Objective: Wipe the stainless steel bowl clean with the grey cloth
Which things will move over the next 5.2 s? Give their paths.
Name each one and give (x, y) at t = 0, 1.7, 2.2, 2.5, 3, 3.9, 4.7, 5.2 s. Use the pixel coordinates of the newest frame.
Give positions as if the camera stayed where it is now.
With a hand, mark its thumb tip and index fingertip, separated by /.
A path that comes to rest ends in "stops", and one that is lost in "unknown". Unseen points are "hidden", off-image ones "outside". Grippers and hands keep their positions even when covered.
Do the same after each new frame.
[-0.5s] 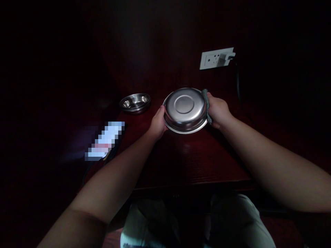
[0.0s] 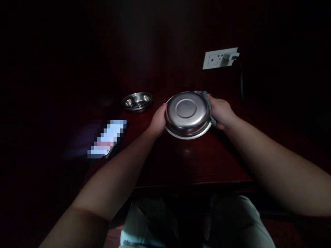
stainless steel bowl: (188, 114) (185, 120) (186, 120) (188, 111) (187, 108) (186, 108) (185, 109) (185, 114)
left hand: (165, 103)/(172, 105) (164, 104)/(173, 109) (165, 105)/(172, 107) (166, 106)/(170, 108) (170, 108)/(173, 109) (168, 107)/(172, 106) (166, 105)/(171, 105) (162, 103)/(172, 105)
right hand: (204, 93)/(199, 101) (200, 96)/(197, 107) (200, 96)/(196, 106) (210, 88)/(205, 99) (212, 88)/(206, 100) (210, 89)/(203, 101) (208, 90)/(202, 102) (203, 93)/(200, 104)

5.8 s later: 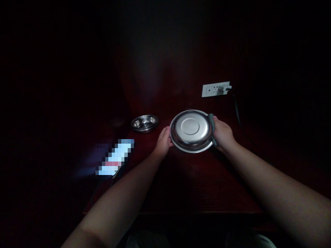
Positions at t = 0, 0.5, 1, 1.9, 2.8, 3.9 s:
stainless steel bowl: (192, 131) (190, 130) (193, 145) (192, 132) (192, 137) (192, 140)
grey cloth: (213, 128) (211, 129) (212, 135) (212, 129) (212, 132) (211, 134)
left hand: (170, 126)/(176, 128) (171, 125)/(178, 126) (174, 126)/(183, 130) (174, 128)/(181, 128) (174, 127)/(180, 126) (173, 128)/(179, 129)
right hand: (212, 115)/(207, 124) (209, 116)/(205, 125) (201, 124)/(201, 130) (209, 116)/(205, 123) (205, 119)/(203, 126) (204, 121)/(202, 128)

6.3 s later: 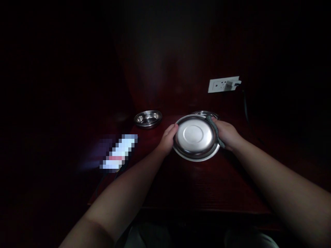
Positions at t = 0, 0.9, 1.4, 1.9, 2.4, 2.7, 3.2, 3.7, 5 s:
stainless steel bowl: (196, 138) (196, 139) (196, 133) (198, 129) (199, 130) (198, 130) (197, 140) (197, 130) (192, 131)
grey cloth: (216, 131) (215, 128) (215, 126) (219, 124) (219, 126) (218, 126) (216, 132) hidden (213, 133)
left hand: (176, 125)/(182, 128) (178, 125)/(182, 129) (178, 127)/(179, 127) (181, 130)/(181, 128) (182, 129)/(182, 127) (181, 130)/(182, 127) (179, 128)/(183, 128) (179, 128)/(182, 128) (173, 126)/(181, 127)

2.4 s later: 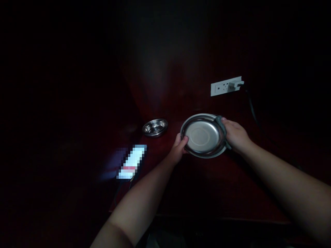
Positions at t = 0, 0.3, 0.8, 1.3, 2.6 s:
stainless steel bowl: (204, 136) (203, 136) (203, 145) (203, 135) (198, 136)
grey cloth: (223, 130) (222, 130) (221, 137) hidden (219, 137)
left hand: (187, 136)/(188, 134) (186, 137)/(187, 133) (184, 135)/(188, 134) (184, 135)/(188, 134) (179, 133)/(186, 133)
right hand: (218, 118)/(216, 127) (218, 117)/(217, 129) (213, 123)/(211, 130) unknown

